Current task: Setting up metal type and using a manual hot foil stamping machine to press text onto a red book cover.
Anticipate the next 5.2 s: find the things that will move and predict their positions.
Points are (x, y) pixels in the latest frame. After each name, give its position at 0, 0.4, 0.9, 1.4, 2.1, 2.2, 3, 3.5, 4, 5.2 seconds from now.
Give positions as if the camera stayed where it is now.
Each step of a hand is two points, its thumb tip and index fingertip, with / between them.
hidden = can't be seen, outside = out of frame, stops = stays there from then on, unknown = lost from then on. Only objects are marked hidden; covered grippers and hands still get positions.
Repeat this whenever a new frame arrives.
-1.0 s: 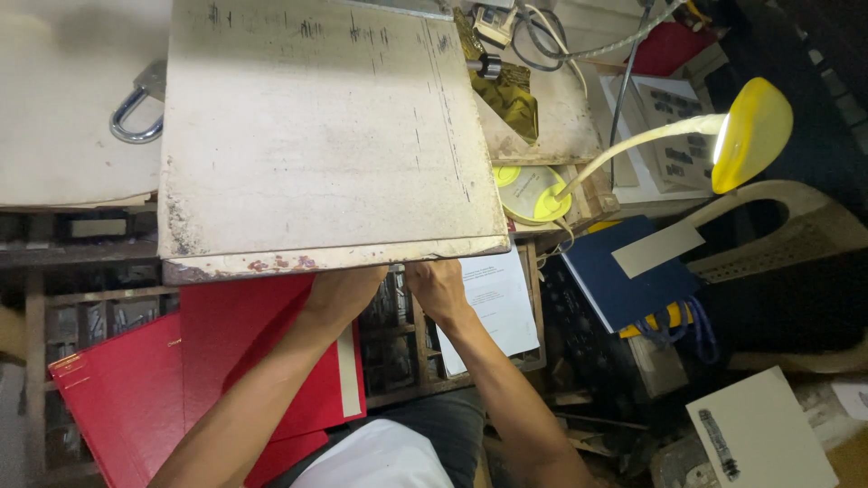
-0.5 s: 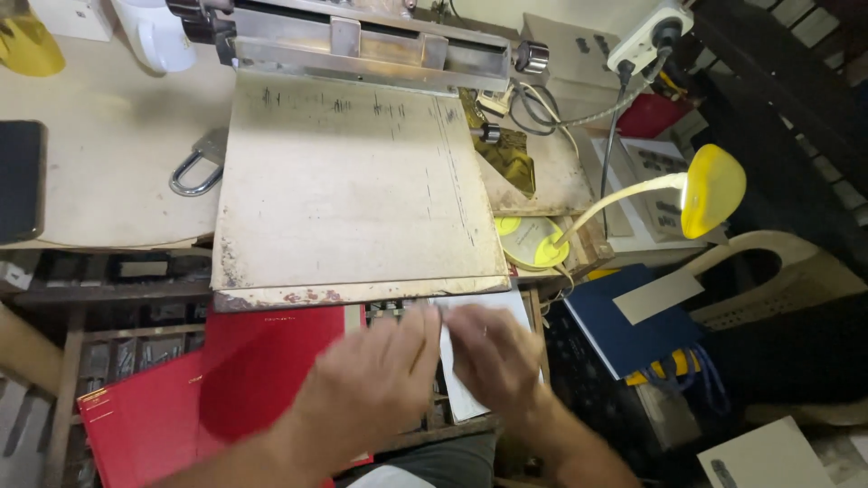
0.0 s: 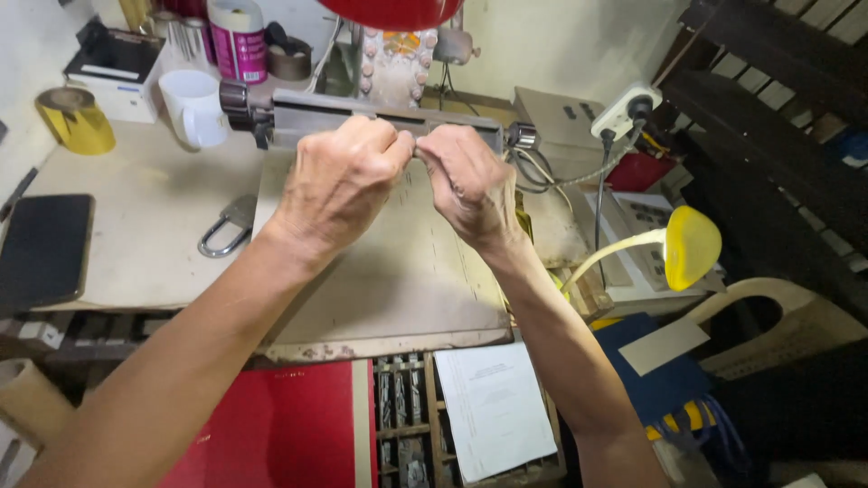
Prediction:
left hand: (390, 149)/(384, 165) (392, 150)/(409, 118) (407, 212)/(396, 222) (411, 218)/(396, 227) (412, 215)/(402, 225) (412, 215)/(404, 223) (368, 162)/(396, 139) (271, 81)/(258, 53) (232, 49)/(248, 98) (229, 61)/(254, 99)
right hand: (418, 146)/(419, 143) (460, 143)/(456, 122) (539, 129)/(540, 105) (593, 105)/(561, 103) (586, 116)/(556, 105) (562, 114)/(533, 115) (533, 136)/(530, 115) (540, 131)/(511, 119) (473, 148)/(473, 136) (478, 154)/(473, 156)

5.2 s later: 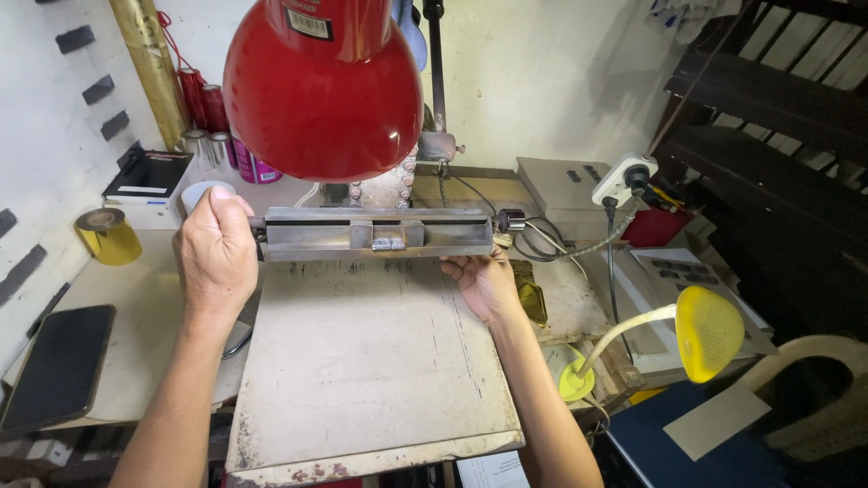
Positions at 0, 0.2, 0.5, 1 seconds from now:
left hand: (219, 190)/(244, 217) (218, 188)/(246, 217) (217, 187)/(245, 216) (240, 223)/(259, 253)
right hand: (470, 240)/(465, 242) (466, 239)/(461, 239) (471, 228)/(463, 224) (525, 121)/(505, 114)

